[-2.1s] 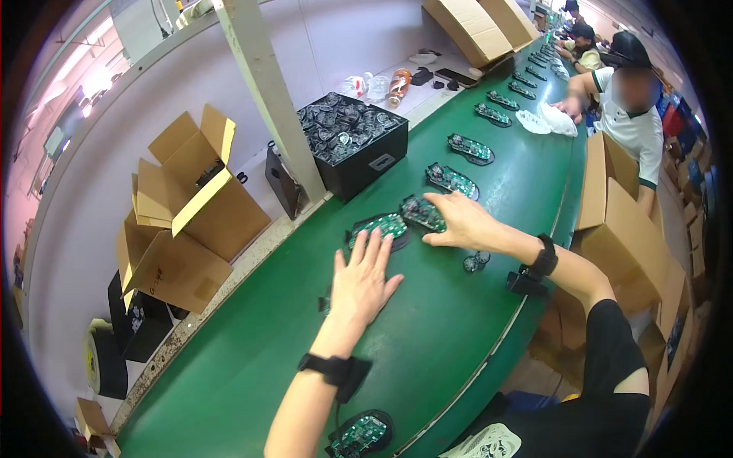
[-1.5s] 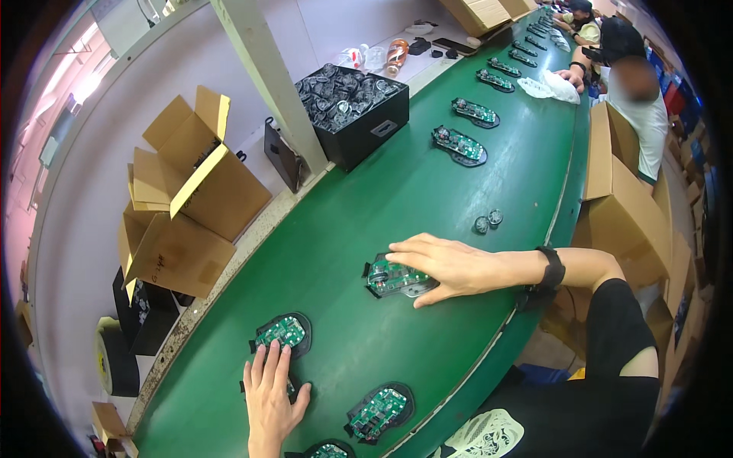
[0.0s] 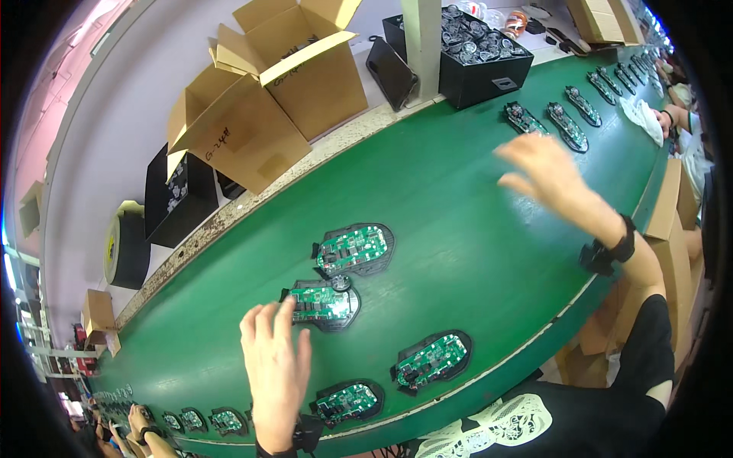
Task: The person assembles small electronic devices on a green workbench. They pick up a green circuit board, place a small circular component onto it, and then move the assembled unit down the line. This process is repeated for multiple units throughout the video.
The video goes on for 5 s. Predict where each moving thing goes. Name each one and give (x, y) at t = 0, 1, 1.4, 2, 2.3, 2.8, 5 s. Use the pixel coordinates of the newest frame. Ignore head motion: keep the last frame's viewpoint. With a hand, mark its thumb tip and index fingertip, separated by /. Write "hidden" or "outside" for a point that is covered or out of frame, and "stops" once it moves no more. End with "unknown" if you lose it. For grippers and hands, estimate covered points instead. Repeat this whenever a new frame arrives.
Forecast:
green circuit board on black mouse base: (432, 361) (444, 351) (451, 345) (449, 348) (451, 345) (455, 338) (470, 319)
small round scroll wheel: (340, 283) hidden hidden hidden hidden hidden (451, 324)
small round scroll wheel: hidden (569, 181) (536, 198) (509, 256) stops
left hand: (298, 336)/(286, 300) (406, 374)/(438, 338) (421, 383)/(449, 350) (435, 373)/(459, 344) (438, 371)/(462, 341) (444, 366)/(460, 338) (398, 381)/(395, 326)
right hand: (504, 181)/(502, 153) (562, 193)/(567, 168) (535, 210)/(530, 193) (455, 350)/(427, 339) (458, 336)/(430, 325) (465, 341)/(454, 325) (490, 343)/(482, 293)

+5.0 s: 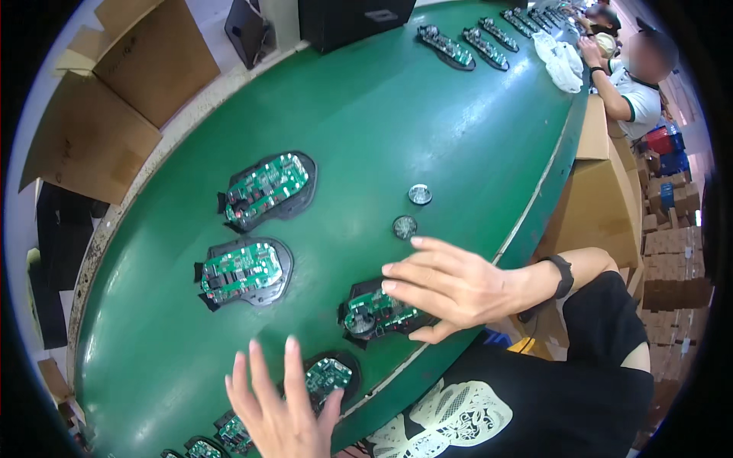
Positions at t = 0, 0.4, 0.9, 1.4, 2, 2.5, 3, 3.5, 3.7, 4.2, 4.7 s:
green circuit board on black mouse base: (383, 310) (413, 95) (400, 101) stops
green circuit board on black mouse base: (321, 382) (324, 384) (341, 355) (334, 357) (331, 359) (330, 354) (329, 351) (325, 345) (326, 351) (311, 348) (312, 339)
small round scroll wheel: (361, 324) (390, 80) (374, 88) stops
small round scroll wheel: (420, 195) (420, 195) (430, 198) (321, 334) hidden hidden hidden hidden hidden (295, 349) (293, 346)
left hand: (325, 393)/(294, 342) (329, 411)/(302, 364) (311, 382)/(334, 341) (322, 388)/(339, 354) (323, 384)/(337, 351) (322, 381)/(334, 351) (324, 378)/(330, 348) (319, 370)/(325, 343) (317, 369)/(327, 341) (296, 385)/(316, 348) (295, 370)/(319, 340)
right hand: (414, 323)/(389, 275) (415, 125)/(429, 83) (434, 218)/(409, 200) (339, 350)/(309, 351) (337, 350)/(297, 347) (330, 353)/(303, 339) (332, 346)/(302, 329) (340, 339)/(312, 331) (331, 335)/(294, 325) (352, 330)/(332, 325) (345, 340)/(340, 337)

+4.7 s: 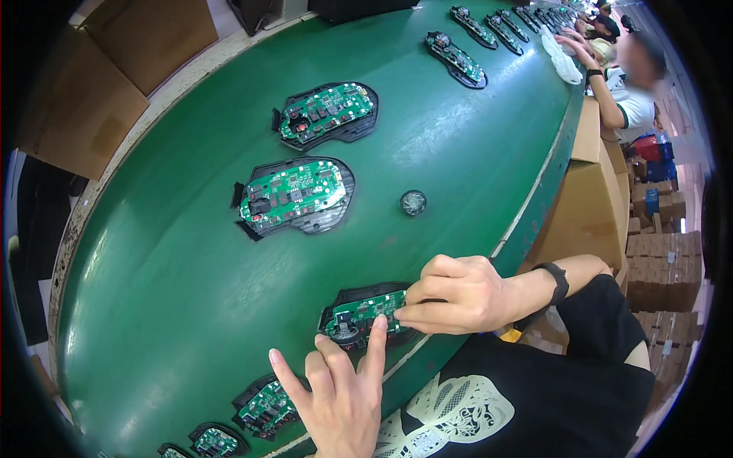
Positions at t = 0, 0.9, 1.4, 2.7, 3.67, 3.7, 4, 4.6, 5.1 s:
green circuit board on black mouse base: (326, 114) (326, 114) (326, 114) (285, 145) (274, 342) (274, 343) (282, 336) (283, 317) (283, 322)
green circuit board on black mouse base: (369, 317) (366, 327) (350, 320) (388, 56) stops
small round scroll wheel: (342, 330) (333, 338) (325, 331) (369, 35) stops
small round scroll wheel: (412, 203) (412, 203) (412, 203) (375, 181) hidden hidden hidden (260, 312) (262, 327)
left hand: (343, 362)/(377, 318) (279, 388)/(249, 336) (268, 285)/(256, 213) (260, 190)/(266, 135) (274, 368)/(282, 333) (275, 368)/(282, 333) (278, 360)/(292, 328) stops
right hand: (409, 315)/(408, 308) (411, 347)/(382, 286) (381, 339)/(351, 299) (379, 214)/(360, 199) (279, 338)/(232, 329) (278, 338)/(231, 328) (284, 330)/(244, 314) (296, 329)/(266, 307) (310, 332)/(270, 315)

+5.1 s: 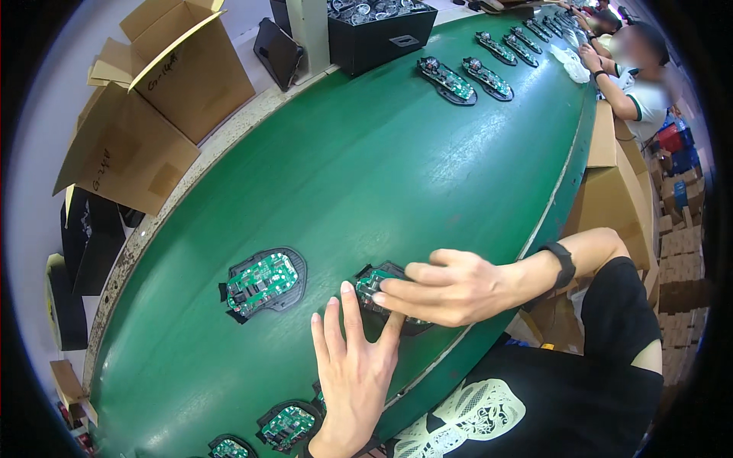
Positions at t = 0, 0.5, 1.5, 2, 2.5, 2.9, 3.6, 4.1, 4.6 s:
green circuit board on black mouse base: (392, 298) (397, 313) (401, 309) (404, 305) (404, 307) (422, 292) (430, 293) (441, 302) (466, 368)
green circuit board on black mouse base: (333, 397) (333, 397) (333, 397) (368, 376) (344, 397) (387, 364) stops
small round scroll wheel: (370, 307) (372, 319) (381, 320) (381, 313) (387, 308) (392, 304) hidden hidden hidden
left hand: (383, 342)/(393, 305) (370, 362)/(405, 315) (378, 356)/(410, 307) (401, 381)/(389, 332) (403, 372)/(384, 331) (378, 361)/(367, 312) (408, 334)/(407, 266) (419, 337)/(428, 258) (436, 396)/(440, 361)
right hand: (414, 304)/(385, 288) (440, 313)/(434, 305) (438, 302)/(449, 302) (429, 313)/(401, 299) (420, 321)/(391, 308) (454, 261)/(432, 244) (464, 289)/(456, 275) (466, 298)/(461, 272) (491, 362)/(488, 338)

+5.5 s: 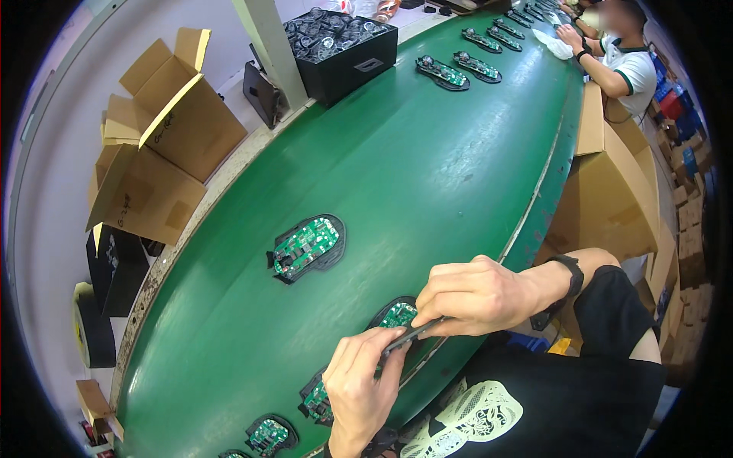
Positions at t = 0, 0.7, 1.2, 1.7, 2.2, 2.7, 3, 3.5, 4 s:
green circuit board on black mouse base: (407, 338) (425, 125) (433, 145) stops
green circuit board on black mouse base: (307, 247) (307, 247) (307, 247) (307, 247) (307, 247) (307, 247) (307, 247) (307, 247) (299, 268)
green circuit board on black mouse base: (395, 321) (395, 321) (397, 335) (413, 333) stops
green circuit board on black mouse base: (323, 398) (323, 398) (332, 395) (360, 374) stops
small round scroll wheel: hidden (402, 115) (429, 108) stops
handful of round scroll wheels: hidden hidden hidden hidden hidden hidden hidden (333, 16) (332, 239)
left hand: (400, 346)/(394, 331) (398, 367)/(356, 324) (398, 365)/(374, 331) (352, 366)/(345, 336) (314, 363)/(301, 337) (319, 360)/(309, 335) (325, 359)/(318, 336) (340, 315)/(324, 282) (298, 297)/(306, 267)
right hand: (429, 334)/(425, 320) (432, 121)/(447, 124) (447, 160)/(446, 130) (321, 47)/(341, 16) (302, 71)/(310, 47) (302, 65)/(301, 48) (305, 65)/(306, 48) (313, 19)/(329, 15) (321, 253)/(327, 241)

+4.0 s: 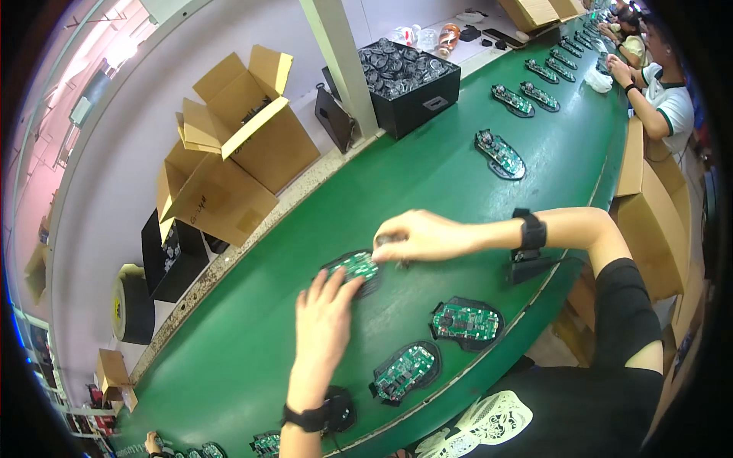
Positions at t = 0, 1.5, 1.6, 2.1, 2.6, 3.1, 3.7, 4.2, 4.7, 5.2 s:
green circuit board on black mouse base: (350, 274) (290, 317) stops
green circuit board on black mouse base: (466, 322) (451, 330) (456, 326) (410, 352) (401, 352) (408, 338) (408, 338) (404, 353) (394, 348) (388, 352)
handful of round scroll wheels: (389, 242) (349, 276) stops
small round scroll wheel: hidden (411, 264) (426, 261) (412, 330) hidden hidden hidden (388, 367) (391, 368) (395, 368)
left hand: (343, 307)/(356, 277) (462, 348)/(480, 309) (463, 338)/(478, 298) (395, 382)/(416, 348) (418, 375)/(432, 345) (414, 377)/(433, 345) (408, 379)/(427, 347) (389, 397)/(411, 364) (395, 399)/(413, 367) (399, 397)/(415, 362)
right hand: (375, 259)/(381, 253) (417, 272)/(404, 259) (434, 268)/(423, 257) (431, 321)/(416, 319) (428, 336)/(409, 336) (428, 337)/(407, 326) (436, 344)/(419, 337) (444, 334)/(429, 324) (440, 360)/(439, 355) (452, 346)/(438, 336)

